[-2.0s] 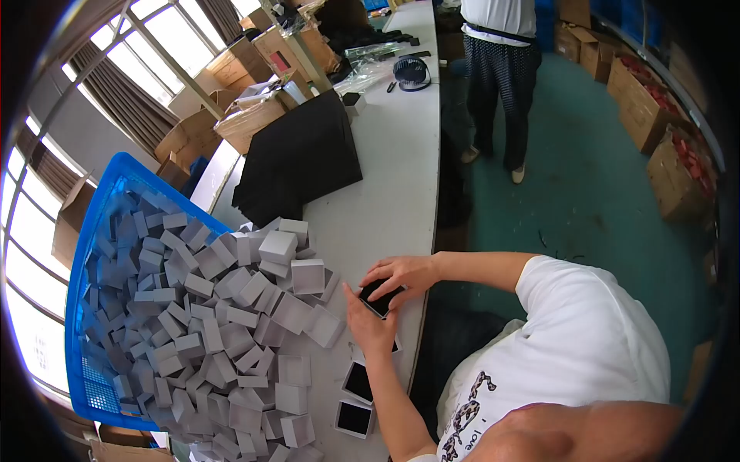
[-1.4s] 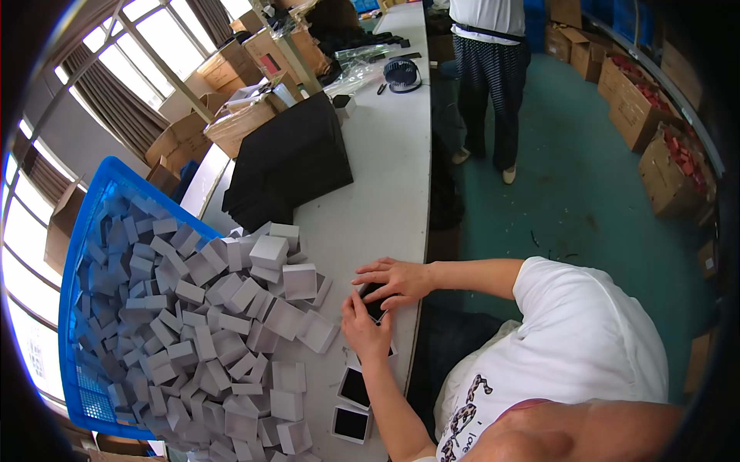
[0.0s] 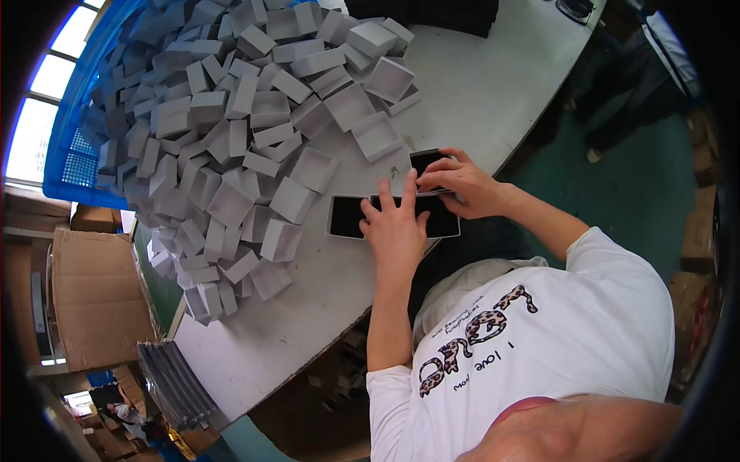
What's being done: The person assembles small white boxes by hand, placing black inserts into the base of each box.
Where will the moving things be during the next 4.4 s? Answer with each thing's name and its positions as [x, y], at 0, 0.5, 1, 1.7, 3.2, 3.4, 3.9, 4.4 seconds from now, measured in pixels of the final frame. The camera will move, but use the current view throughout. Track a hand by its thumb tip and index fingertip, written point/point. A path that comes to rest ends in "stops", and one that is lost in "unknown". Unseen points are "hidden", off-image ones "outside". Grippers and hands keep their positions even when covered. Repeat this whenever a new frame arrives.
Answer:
white box with black insert: [347, 216] [345, 225] [331, 448] hidden hidden hidden hidden hidden
white box with black insert: [439, 216] [435, 226] [353, 403] hidden hidden hidden hidden hidden
white box with black insert: [430, 167] [401, 176] [311, 407] hidden hidden hidden hidden hidden
stack of black foam inserts: hidden hidden hidden hidden outside [385, 6] [461, 48] [471, 46]
left hand: [420, 214]/[409, 174] [409, 215]/[405, 198] [340, 414]/[324, 413] [327, 374]/[301, 372] [363, 17]/outside [368, 21]/[377, 2] [381, 22]/[393, 6] [379, 7]/outside
right hand: [444, 198]/[421, 183] [436, 178]/[439, 167] [450, 69]/[443, 44] [406, 13]/outside [395, 22]/[378, 1] [393, 20]/[382, 10] [473, 65]/[463, 50] [476, 61]/[468, 18]

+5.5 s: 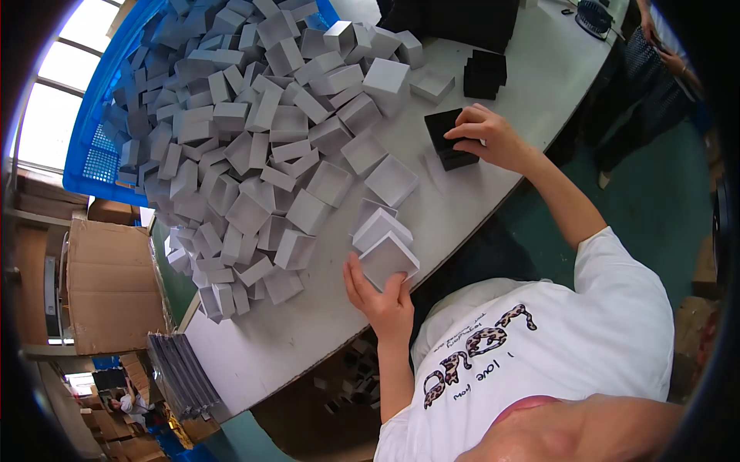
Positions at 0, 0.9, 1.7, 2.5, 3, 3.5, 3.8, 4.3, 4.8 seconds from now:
small white box: [387, 262] [378, 290] [319, 306] stops
small white box: [379, 231] [377, 226] [371, 219] [395, 246] [408, 258] stops
small white box: [372, 213] [372, 213] [372, 213] [372, 213] [372, 220] [369, 227] [343, 236] [343, 236] [334, 245]
small white box: [391, 181] [391, 181] [391, 181] [391, 181] [391, 181] [391, 181] [397, 171] [392, 193] [393, 199]
stack of black foam inserts: [451, 139] [450, 144] [452, 140] [442, 151] [442, 151] [432, 159] [449, 148] [436, 156] [436, 156]
black foam insert: hidden [380, 284] [322, 305] stops
black foam insert: hidden hidden [446, 140] [392, 250] [408, 258] stops
black foam insert: hidden hidden hidden [448, 144] [385, 191] [370, 226] [343, 235] [343, 235] [335, 244]
black foam insert: hidden hidden hidden hidden hidden hidden [450, 141] [392, 186] [394, 198]
left hand: [403, 277]/[402, 276] [425, 278]/[368, 265] [395, 230]/[387, 194] [408, 261]/[397, 241] [383, 239]/[366, 221] [391, 238]/[372, 231] [416, 194]/[401, 183] [409, 211]/[356, 164] [406, 221]/[384, 195]
right hand: [457, 146]/[449, 136] [414, 283]/[405, 276] [461, 145]/[455, 135] [426, 201]/[421, 194] [423, 190]/[408, 190] [422, 165]/[416, 154] [465, 154]/[457, 143] [419, 195]/[407, 200] [434, 224]/[410, 196]

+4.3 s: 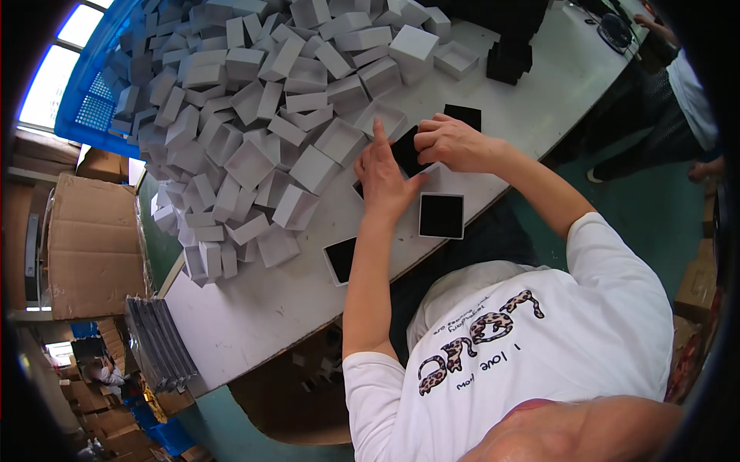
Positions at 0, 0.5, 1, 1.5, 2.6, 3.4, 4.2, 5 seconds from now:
small white box: [442, 216] [442, 216] [411, 221] [399, 235] hidden hidden hidden hidden
small white box: [361, 188] [352, 196] [343, 205] [319, 213] hidden hidden hidden hidden
small white box: [410, 156] [409, 164] [376, 187] [367, 195] hidden hidden hidden hidden
small white box: [277, 246] [277, 246] [277, 246] [277, 246] [277, 246] [375, 231] [343, 278] [343, 278]
small white box: [295, 208] [295, 208] [295, 208] [295, 208] [295, 208] [295, 208] [280, 212] [376, 216]
stack of black foam inserts: [462, 118] [462, 118] [462, 118] [462, 118] [462, 118] [462, 118] [442, 152] hidden
black foam insert: [442, 216] [442, 216] [411, 221] [400, 235] hidden hidden hidden hidden
black foam insert: [361, 188] [352, 196] [344, 204] [319, 213] hidden hidden hidden hidden
black foam insert: [409, 150] [411, 162] [381, 182] [374, 188] hidden hidden hidden hidden
black foam insert: hidden hidden hidden hidden [461, 119] [372, 231] [342, 278] [342, 278]
black foam insert: hidden hidden hidden hidden hidden [441, 151] [437, 155] [377, 212]
left hand: [423, 178]/[377, 121] [421, 187]/[400, 158] [409, 232]/[357, 198] [380, 222]/[367, 202] [302, 294]/[267, 294] [395, 253]/[342, 219] [302, 222]/[285, 214] [404, 232]/[358, 187]
right hand: [436, 162]/[424, 166] [452, 192]/[432, 159] [413, 203]/[404, 191] [399, 212]/[393, 201] [439, 157]/[433, 145] [402, 243]/[386, 238] [459, 167]/[446, 150] [416, 207]/[404, 212]

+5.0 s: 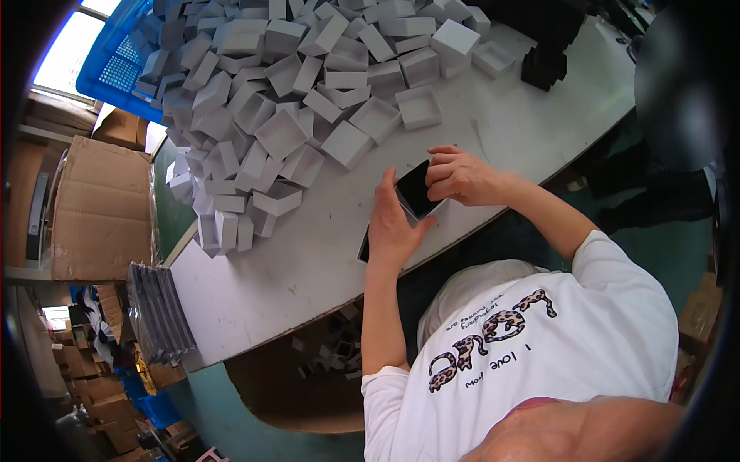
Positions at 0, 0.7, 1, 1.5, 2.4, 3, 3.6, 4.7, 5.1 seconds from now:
small white box: [421, 191] [410, 206] stops
small white box: [419, 107] [419, 107] [424, 105] [463, 162] [463, 158] [496, 164] stops
small white box: [347, 144] [347, 144] [347, 144] [347, 144] [347, 144] [360, 145] [404, 160] [431, 176] [431, 176]
small white box: [376, 120] [376, 120] [376, 120] [376, 120] [376, 120] [376, 120] [376, 120] [393, 138] [397, 134]
stack of black foam inserts: [543, 67] [539, 68] [540, 67] [497, 114] [500, 119] [495, 119] [477, 125] stops
black foam insert: [420, 188] [410, 206] stops
black foam insert: hidden hidden hidden [525, 95] [469, 154] [496, 164] stops
black foam insert: hidden hidden hidden hidden [501, 114] [496, 115] [405, 157] [431, 176] [431, 176]
black foam insert: hidden hidden hidden hidden hidden hidden [498, 120] [392, 137] [397, 134]
left hand: [432, 219]/[392, 168] [417, 180]/[412, 165] [412, 128]/[411, 122] [448, 193]/[437, 158] [451, 194]/[426, 134] [368, 157]/[341, 115] [417, 180]/[380, 149] [411, 152]/[373, 118] [397, 153]/[379, 130]
right hand: [447, 196]/[435, 199] [539, 78]/[541, 50] [538, 74]/[546, 50] [504, 132]/[495, 112] [448, 195]/[449, 179] [506, 133]/[500, 117] [426, 165]/[420, 164] [411, 142]/[406, 139] [469, 162]/[461, 136]

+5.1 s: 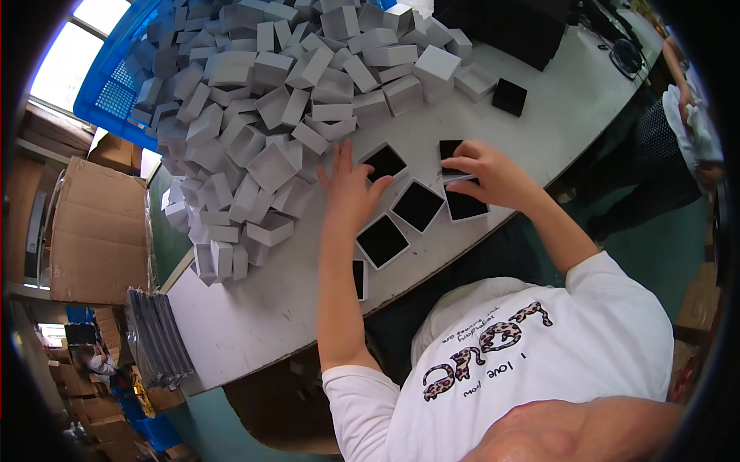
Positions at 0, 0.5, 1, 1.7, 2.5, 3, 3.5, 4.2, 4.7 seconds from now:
small white box: [358, 280] [322, 250] [327, 202] hidden hidden hidden hidden hidden hidden
small white box: [382, 240] [367, 231] [350, 231] [297, 295] hidden hidden hidden hidden hidden
small white box: [466, 201] [431, 204] [430, 220] [373, 289] hidden hidden hidden hidden hidden
small white box: [417, 206] [417, 206] [397, 191] [335, 271] hidden hidden hidden hidden hidden
small white box: [383, 164] [377, 161] [375, 157] [304, 243] hidden hidden hidden hidden hidden
small white box: hidden [267, 233] [267, 233] [267, 233] [269, 235] [314, 240] [393, 235] [355, 264] [355, 264]
small white box: hidden hidden hidden hidden [226, 238] [226, 238] [226, 238] [229, 224] [392, 208]
black foam insert: [358, 280] [322, 250] [328, 201] hidden hidden hidden hidden hidden hidden
black foam insert: [382, 240] [367, 231] [349, 231] [297, 295] hidden hidden hidden hidden hidden
black foam insert: [466, 201] [431, 204] [430, 220] [373, 289] hidden hidden hidden hidden hidden
black foam insert: [417, 206] [417, 206] [397, 191] [335, 271] hidden hidden hidden hidden hidden
black foam insert: [383, 164] [377, 161] [375, 157] [304, 243] hidden hidden hidden hidden hidden
black foam insert: hidden [457, 155] [457, 155] [457, 155] [458, 156] [448, 152] [391, 234] [355, 264] [355, 264]
black foam insert: [509, 97] [509, 97] [509, 97] [509, 97] [509, 97] [509, 97] [509, 97] [489, 112] [458, 132]
left hand: [383, 182]/[365, 161] [391, 255]/[341, 227] [421, 220]/[378, 166] [352, 281]/[310, 259] [285, 240]/[278, 229] [322, 260]/[316, 260] [405, 248]/[380, 219] [251, 194]/[239, 200] [401, 228]/[391, 221]
right hand: [453, 189]/[444, 164] [424, 234]/[408, 202] [420, 195]/[389, 177] [461, 171]/[445, 162] [469, 175]/[455, 157] [458, 166]/[451, 159] [409, 244]/[400, 240] [493, 127]/[497, 112] [474, 146]/[468, 136]

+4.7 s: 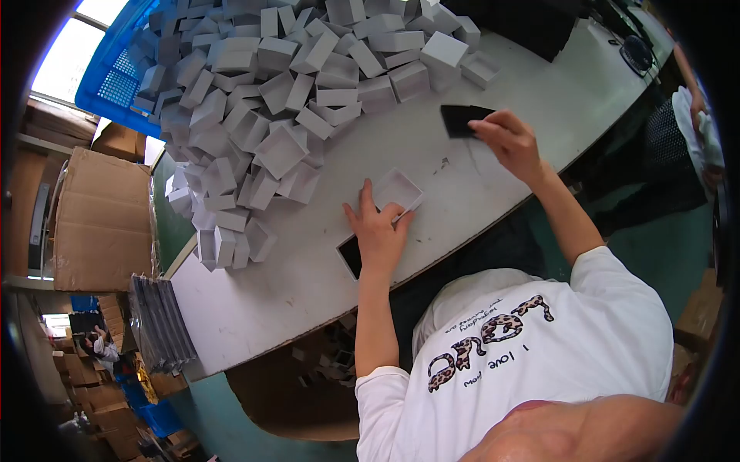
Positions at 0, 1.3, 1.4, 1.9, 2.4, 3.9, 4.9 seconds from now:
small white box: [350, 256] [350, 256] [350, 256] [350, 256] [350, 256] [326, 255] hidden
small white box: [397, 194] [406, 200] [406, 200] [406, 200] [406, 200] [342, 201] hidden
small white box: [261, 189] [289, 148] [332, 141] [454, 170] [451, 162] [376, 228] hidden
black foam insert: [350, 256] [350, 256] [350, 256] [350, 256] [350, 256] [326, 255] hidden
black foam insert: [465, 119] [406, 200] [406, 200] [406, 200] [406, 200] [342, 201] hidden
black foam insert: hidden [482, 121] [483, 119] [461, 153] [446, 166] [375, 226] hidden
left hand: [405, 215]/[395, 208] [297, 167]/[291, 164] [332, 159]/[324, 158] [449, 193]/[431, 154] [456, 192]/[444, 150] [356, 222]/[350, 216] [323, 362]/[304, 363]
right hand: [480, 134]/[474, 124] [484, 137]/[492, 116] [485, 135]/[494, 114] [470, 175]/[460, 157] [462, 178]/[452, 167] [431, 185]/[410, 171] [467, 5]/outside

